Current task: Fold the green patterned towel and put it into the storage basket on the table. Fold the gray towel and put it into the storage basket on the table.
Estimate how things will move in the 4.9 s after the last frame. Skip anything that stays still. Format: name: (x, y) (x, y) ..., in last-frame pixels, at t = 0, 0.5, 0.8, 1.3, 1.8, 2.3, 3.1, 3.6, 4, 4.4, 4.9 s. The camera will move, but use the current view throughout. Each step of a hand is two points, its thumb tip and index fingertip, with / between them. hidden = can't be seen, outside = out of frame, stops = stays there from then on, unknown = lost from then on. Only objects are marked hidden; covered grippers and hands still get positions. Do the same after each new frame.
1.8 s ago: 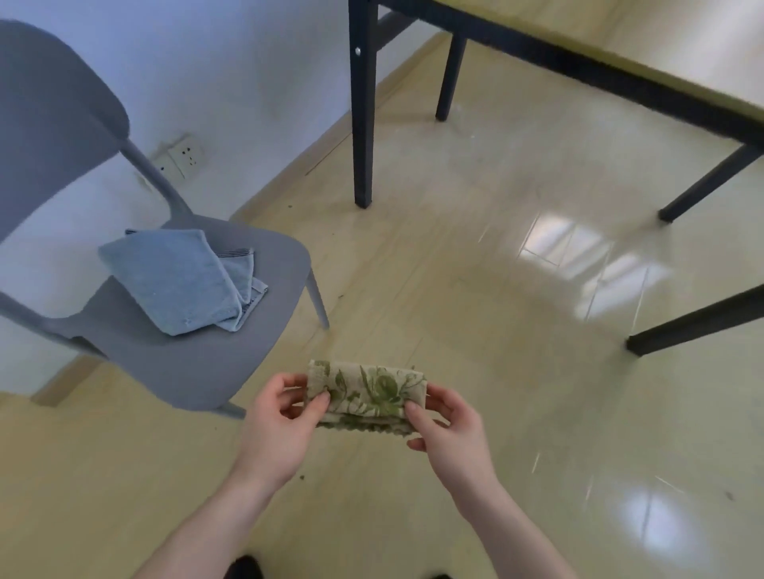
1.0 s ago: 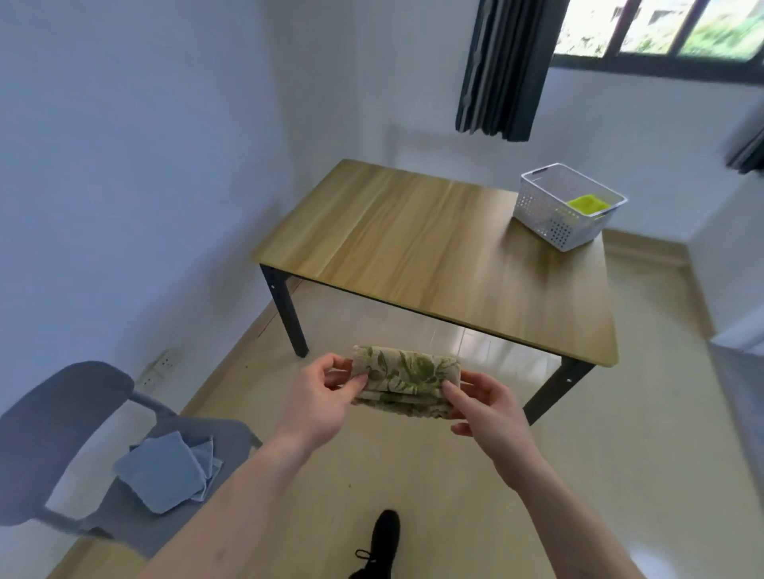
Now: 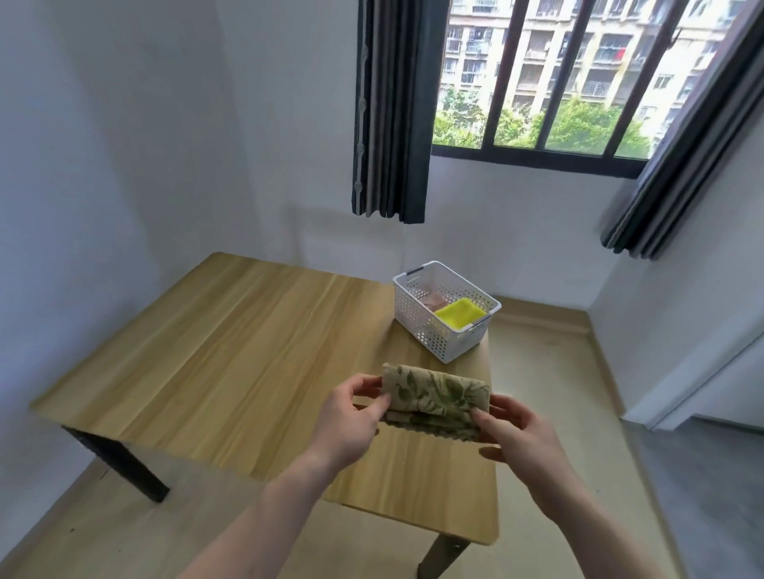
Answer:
green patterned towel: (434, 401) (468, 315) (474, 288) (455, 251) (437, 268) (443, 263) (456, 300) hidden hidden hidden hidden
left hand: (389, 390)/(389, 383) (419, 344)/(418, 338) (440, 316)/(438, 307) (448, 277)/(436, 275) (425, 285)/(417, 300) (429, 275)/(433, 281) outside/(242, 576) outside outside outside outside
right hand: (474, 410)/(475, 398) (477, 326)/(476, 318) (485, 302)/(486, 295) (463, 268)/(462, 263) (441, 289)/(438, 286) (446, 290)/(439, 281) (317, 481)/(289, 449) outside outside outside outside

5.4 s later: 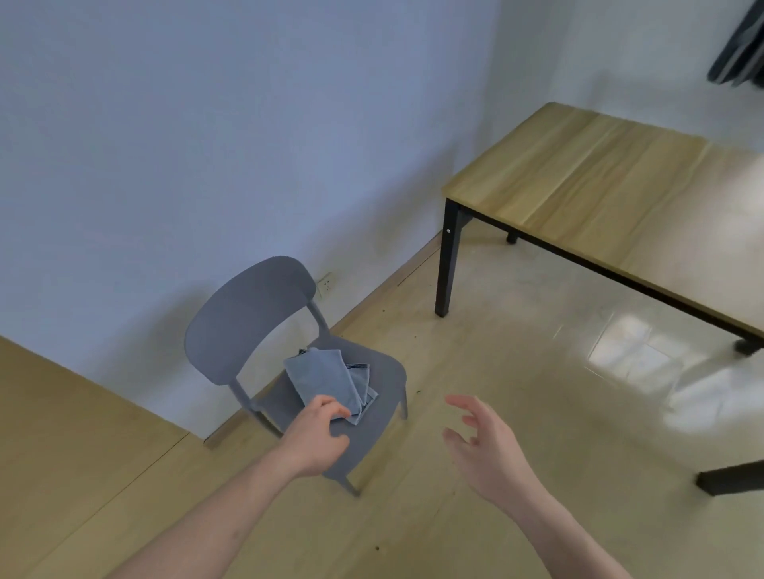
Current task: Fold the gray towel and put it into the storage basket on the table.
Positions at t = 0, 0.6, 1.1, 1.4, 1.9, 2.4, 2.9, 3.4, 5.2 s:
gray towel: (327, 380) (327, 380) (325, 385) (326, 391) (363, 539) outside outside outside outside
left hand: (343, 434)/(350, 411) (351, 417)/(354, 394) (355, 414)/(353, 407) (342, 413)/(336, 416) (370, 524)/(367, 532) outside outside (413, 560)/(417, 569) (425, 523)/(435, 528)
right hand: (449, 431)/(444, 399) (409, 444)/(408, 427) (405, 443)/(403, 428) (406, 462)/(403, 445) (421, 573)/(428, 556) outside outside outside outside

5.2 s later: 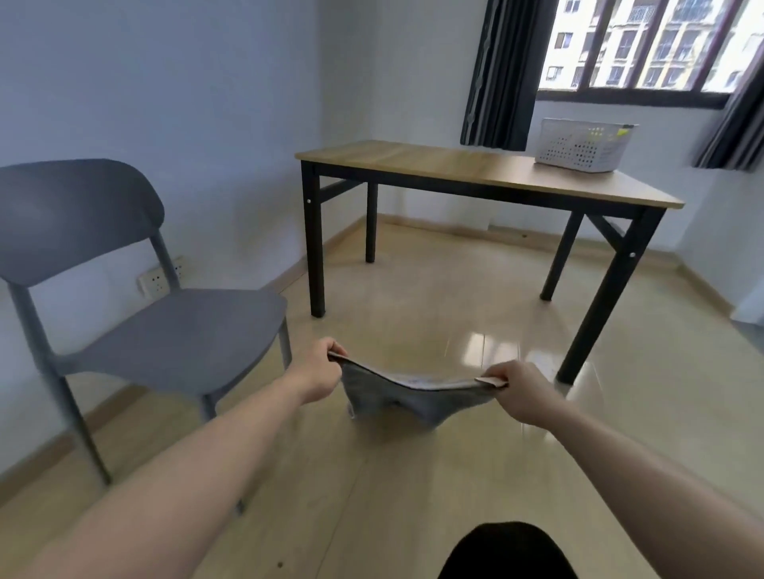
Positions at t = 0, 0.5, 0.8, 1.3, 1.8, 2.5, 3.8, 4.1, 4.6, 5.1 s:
gray towel: (412, 396) (392, 516) (396, 519) (402, 523) (397, 499) (399, 511) (389, 480) (389, 492) (389, 504) (392, 518)
left hand: (332, 363)/(344, 361) (323, 531)/(338, 532) unknown

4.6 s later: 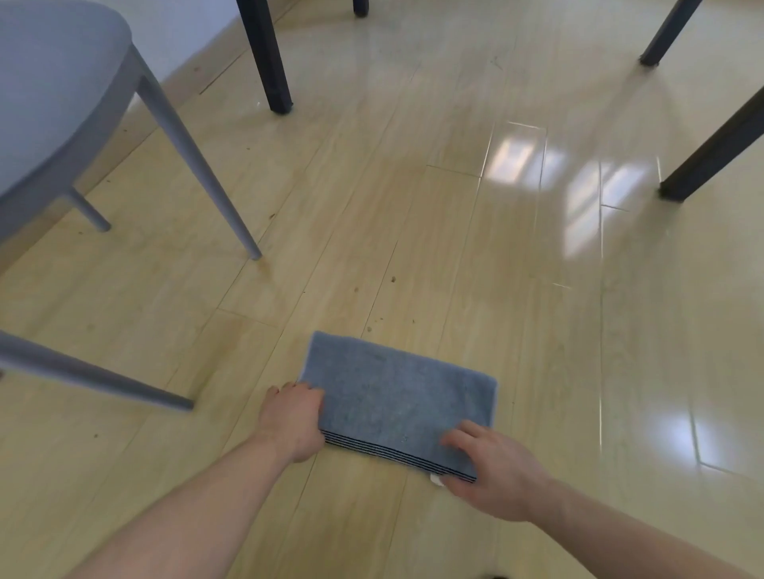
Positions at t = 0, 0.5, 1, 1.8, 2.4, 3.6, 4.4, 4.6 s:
gray towel: (401, 404) (407, 413) (425, 429) (414, 435) (408, 430) (414, 427) (145, 256) (120, 158)
left hand: (316, 422)/(321, 410) (358, 433)/(352, 390) (367, 440)/(374, 416) (389, 400)/(365, 365) (384, 407)/(392, 392) (369, 433)/(356, 416) outside outside
right hand: (442, 467)/(442, 446) (472, 414)/(488, 416) (472, 393)/(475, 401) (438, 385)/(453, 359) (450, 400)/(440, 382) (440, 434)/(458, 426) (284, 164)/(360, 169) (253, 83)/(304, 95)

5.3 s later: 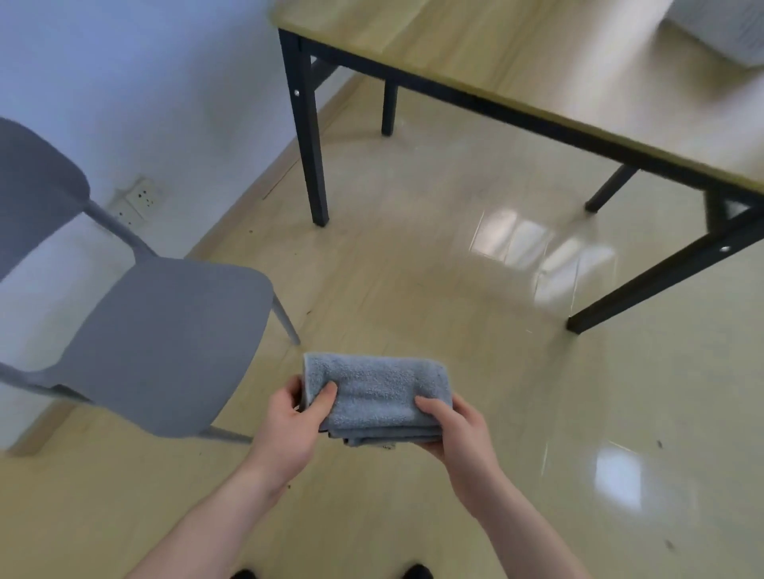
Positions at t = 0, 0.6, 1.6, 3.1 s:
gray towel: (377, 398) outside outside outside
left hand: (332, 383)/(337, 384) outside outside outside
right hand: (417, 402)/(412, 399) outside outside outside

